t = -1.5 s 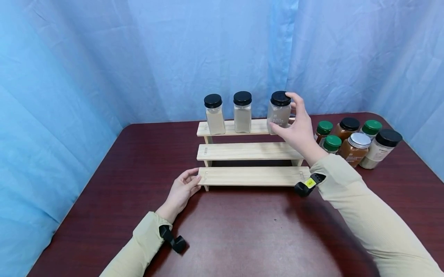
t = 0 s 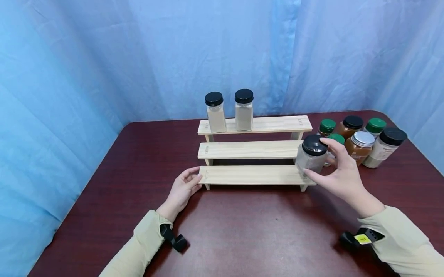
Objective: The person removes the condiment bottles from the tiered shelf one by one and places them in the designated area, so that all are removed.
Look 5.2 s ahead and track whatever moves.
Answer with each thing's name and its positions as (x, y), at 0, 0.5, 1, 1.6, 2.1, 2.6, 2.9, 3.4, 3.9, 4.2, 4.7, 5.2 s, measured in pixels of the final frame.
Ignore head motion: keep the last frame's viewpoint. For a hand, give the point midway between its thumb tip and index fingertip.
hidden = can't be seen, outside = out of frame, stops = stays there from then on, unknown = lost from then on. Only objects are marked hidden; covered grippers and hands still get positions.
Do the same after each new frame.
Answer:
wide black-lidded jar of dark gray powder: (311, 157) (329, 168) (337, 170) (340, 170) (340, 169) (341, 168) (340, 168) (340, 169) (339, 171) (339, 171) (339, 171) hidden
right hand: (314, 153) (333, 166) (339, 168) (342, 166) (344, 165) (347, 165) (346, 164) (347, 163) (353, 148) (338, 137) (300, 117) (269, 107)

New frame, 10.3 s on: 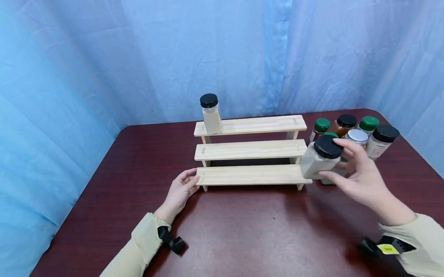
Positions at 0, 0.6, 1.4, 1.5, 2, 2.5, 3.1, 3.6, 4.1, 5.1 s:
black-lidded jar of light gray powder: (321, 158) (382, 146) (370, 165) (369, 165) (366, 165) (366, 166) (364, 165) (365, 166) (364, 166) hidden
right hand: (332, 156) (390, 143) (379, 161) (377, 162) (374, 160) (375, 161) (374, 161) (374, 161) (389, 139) unknown

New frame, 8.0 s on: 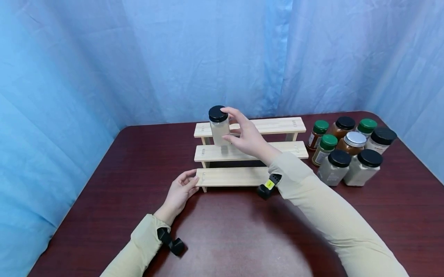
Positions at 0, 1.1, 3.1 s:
black-lidded jar of cream powder: (220, 126) (258, 150) hidden
right hand: (225, 124) (266, 148) unknown

